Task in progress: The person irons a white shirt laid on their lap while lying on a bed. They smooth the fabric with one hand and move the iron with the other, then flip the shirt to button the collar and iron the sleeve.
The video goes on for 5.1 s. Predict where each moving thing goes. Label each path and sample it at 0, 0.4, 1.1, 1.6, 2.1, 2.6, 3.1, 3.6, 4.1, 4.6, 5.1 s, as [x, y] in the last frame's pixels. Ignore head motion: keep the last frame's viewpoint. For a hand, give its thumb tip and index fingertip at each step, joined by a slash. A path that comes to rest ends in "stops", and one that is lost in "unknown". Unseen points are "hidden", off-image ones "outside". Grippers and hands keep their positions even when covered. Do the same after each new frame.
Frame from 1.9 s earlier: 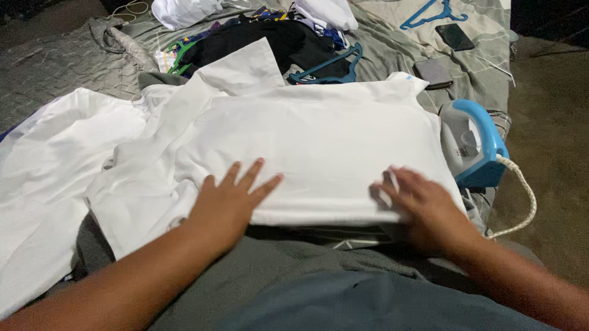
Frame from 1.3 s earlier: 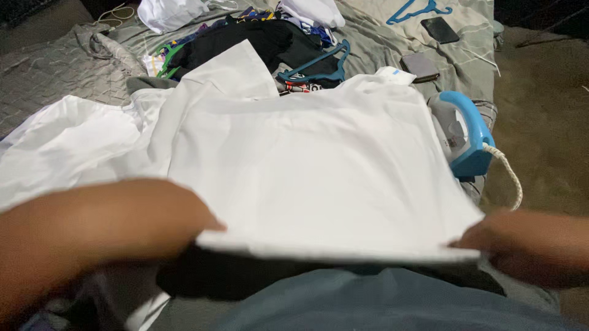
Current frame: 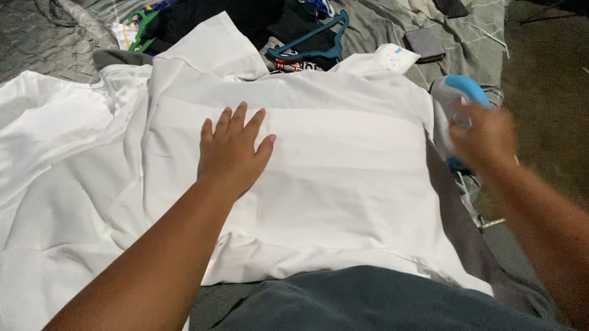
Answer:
blue and white iron: [457, 120] [457, 130] [364, 186] [345, 192] [313, 154] [309, 166] [322, 191] [371, 159] [338, 172] [449, 169] [392, 186]
left hand: [270, 141]/[260, 113] [320, 199]/[321, 163] [281, 149]/[264, 96] [273, 137]/[244, 91] [277, 141]/[249, 93] [285, 130]/[257, 93] [286, 131]/[263, 96] [290, 132]/[267, 97] [292, 139]/[289, 118] [295, 145]/[282, 120] [294, 145]/[282, 120]
right hand: [454, 131]/[455, 109] [463, 122]/[484, 89] [373, 176]/[364, 129] [348, 185]/[337, 135] [312, 133]/[295, 91] [303, 143]/[295, 96] [322, 185]/[311, 131] [377, 138]/[377, 93] [341, 153]/[342, 102] [459, 149]/[471, 116] [403, 173]/[411, 126]

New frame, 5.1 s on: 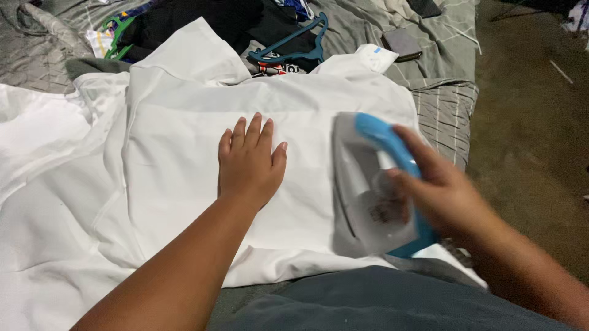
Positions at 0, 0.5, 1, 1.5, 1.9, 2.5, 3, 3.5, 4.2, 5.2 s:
blue and white iron: [379, 187] [430, 170] [321, 179] [379, 179] [288, 142] [307, 146] [310, 182] [359, 140] [272, 166] [294, 155]
white short-sleeved shirt: [271, 177] [269, 178] [273, 177] [264, 178] [256, 180] [257, 177] [259, 179] [263, 177] [253, 184] [261, 178]
left hand: [281, 148]/[268, 123] [280, 148]/[267, 124] [270, 145]/[265, 125] [212, 113]/[214, 93] [199, 113]/[222, 104] [211, 113]/[222, 110] [202, 111]/[216, 102] [204, 114]/[210, 96] [200, 111]/[210, 98] [216, 113]/[225, 95]
right hand: [390, 173]/[395, 126] [441, 153]/[455, 119] [326, 173]/[322, 124] [384, 160]/[374, 113] [270, 119]/[265, 82] [288, 123]/[286, 83] [294, 166]/[294, 120] [356, 117]/[355, 77] [266, 151]/[254, 104] [276, 131]/[269, 83]

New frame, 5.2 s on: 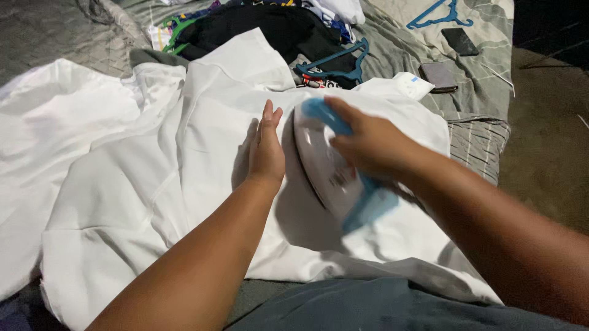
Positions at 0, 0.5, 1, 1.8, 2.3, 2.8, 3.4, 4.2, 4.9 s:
blue and white iron: [339, 165] [336, 164] [424, 181] [426, 184] [415, 208] [382, 158] [306, 153] [252, 153] [245, 175]
white short-sleeved shirt: [294, 184] [291, 185] [298, 180] [302, 182] [302, 184] [299, 181] [284, 185] [276, 197] [279, 206]
left hand: [265, 118]/[271, 103] [261, 115]/[268, 104] [263, 112]/[268, 102] [266, 114]/[270, 102] [268, 114]/[271, 101] [266, 94]/[270, 100] [200, 117]/[189, 120] [199, 113]/[193, 119] [198, 117]/[194, 122]
right hand: [327, 142]/[324, 98] [319, 138]/[318, 95] [431, 163]/[439, 126] [436, 164]/[444, 125] [424, 196]/[430, 153] [379, 135]/[380, 95] [292, 134]/[283, 93] [234, 142]/[218, 96] [237, 171]/[217, 122]

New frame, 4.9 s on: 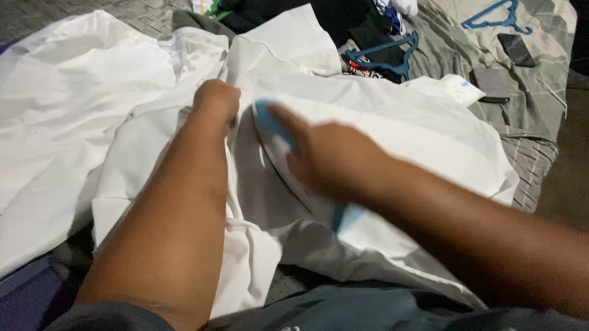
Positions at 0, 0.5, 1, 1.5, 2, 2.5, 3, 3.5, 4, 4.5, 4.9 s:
blue and white iron: [299, 164] [305, 141] [385, 150] [342, 142] [347, 130] [368, 140] [378, 178] [375, 171] [365, 133] [372, 145] [360, 145]
white short-sleeved shirt: [308, 198] [306, 194] [316, 172] [310, 179] [312, 175] [318, 177] [311, 173] [314, 175] [318, 173] [317, 176] [312, 175]
right hand: [293, 159]/[277, 102] [297, 118]/[285, 69] [384, 118]/[382, 80] [322, 110]/[321, 68] [331, 96]/[334, 54] [354, 108]/[357, 67] [364, 154]/[357, 105] [359, 148]/[351, 99] [363, 103]/[356, 62] [378, 111]/[372, 75] [355, 115]/[353, 72]

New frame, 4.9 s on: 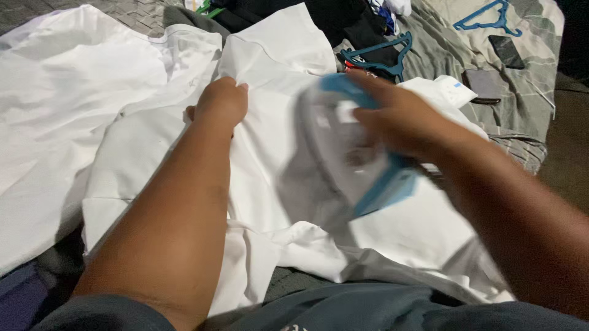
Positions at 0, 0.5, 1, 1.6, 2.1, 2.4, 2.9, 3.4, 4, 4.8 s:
blue and white iron: [357, 144] [352, 155] [355, 162] [343, 171] hidden [579, 205] [404, 189] outside outside [542, 183]
white short-sleeved shirt: [308, 175] [308, 179] [306, 177] [291, 186] [321, 170] [322, 174] [294, 178] [317, 174] [316, 174] [321, 174]
left hand: [241, 86]/[234, 91] [237, 79]/[233, 94] [239, 82]/[231, 93] [249, 91]/[230, 90] [239, 89]/[231, 93] [239, 89]/[227, 92] [235, 89]/[224, 95] [236, 90]/[225, 96] [233, 90]/[225, 98] [238, 95]/[216, 92]
right hand: [353, 115]/[351, 71] [358, 118]/[356, 80] [356, 139]/[353, 81] [328, 148]/[327, 99] [448, 168]/[456, 122] [490, 159]/[506, 129] [367, 179]/[361, 128] [496, 168]/[503, 137] [432, 178]/[438, 127] [506, 164]/[528, 150]

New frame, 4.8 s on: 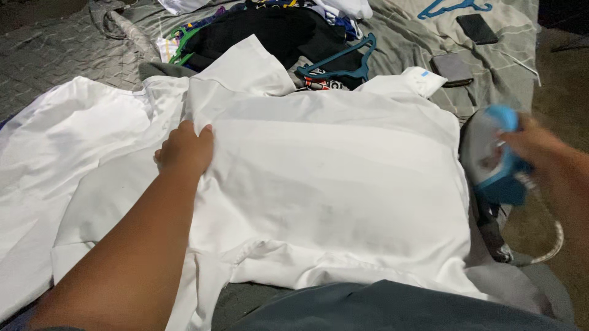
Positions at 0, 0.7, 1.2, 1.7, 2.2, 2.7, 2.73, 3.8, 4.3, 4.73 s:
blue and white iron: [495, 154] [525, 164] [525, 164] [525, 164] [525, 164] [507, 154] [508, 154] [384, 145] [396, 151] [380, 147]
white short-sleeved shirt: [304, 184] [306, 185] [310, 173] [311, 179] [294, 177] [302, 180] stops
left hand: [208, 129]/[192, 130] [202, 126]/[190, 131] [163, 129]/[145, 117] [210, 129]/[187, 95] [334, 161]/[322, 132] [327, 149]/[320, 128] [324, 146]/[318, 125] [305, 126]/[294, 105] [308, 127]/[294, 102] [311, 129]/[297, 105]
right hand: [497, 136]/[519, 117] [450, 169]/[460, 154] [509, 177]/[503, 163] [497, 163]/[490, 157] [452, 124]/[464, 111] [510, 136]/[536, 136] [510, 136]/[530, 137] [364, 116]/[357, 89] [404, 121]/[400, 101] [394, 116]/[389, 96]

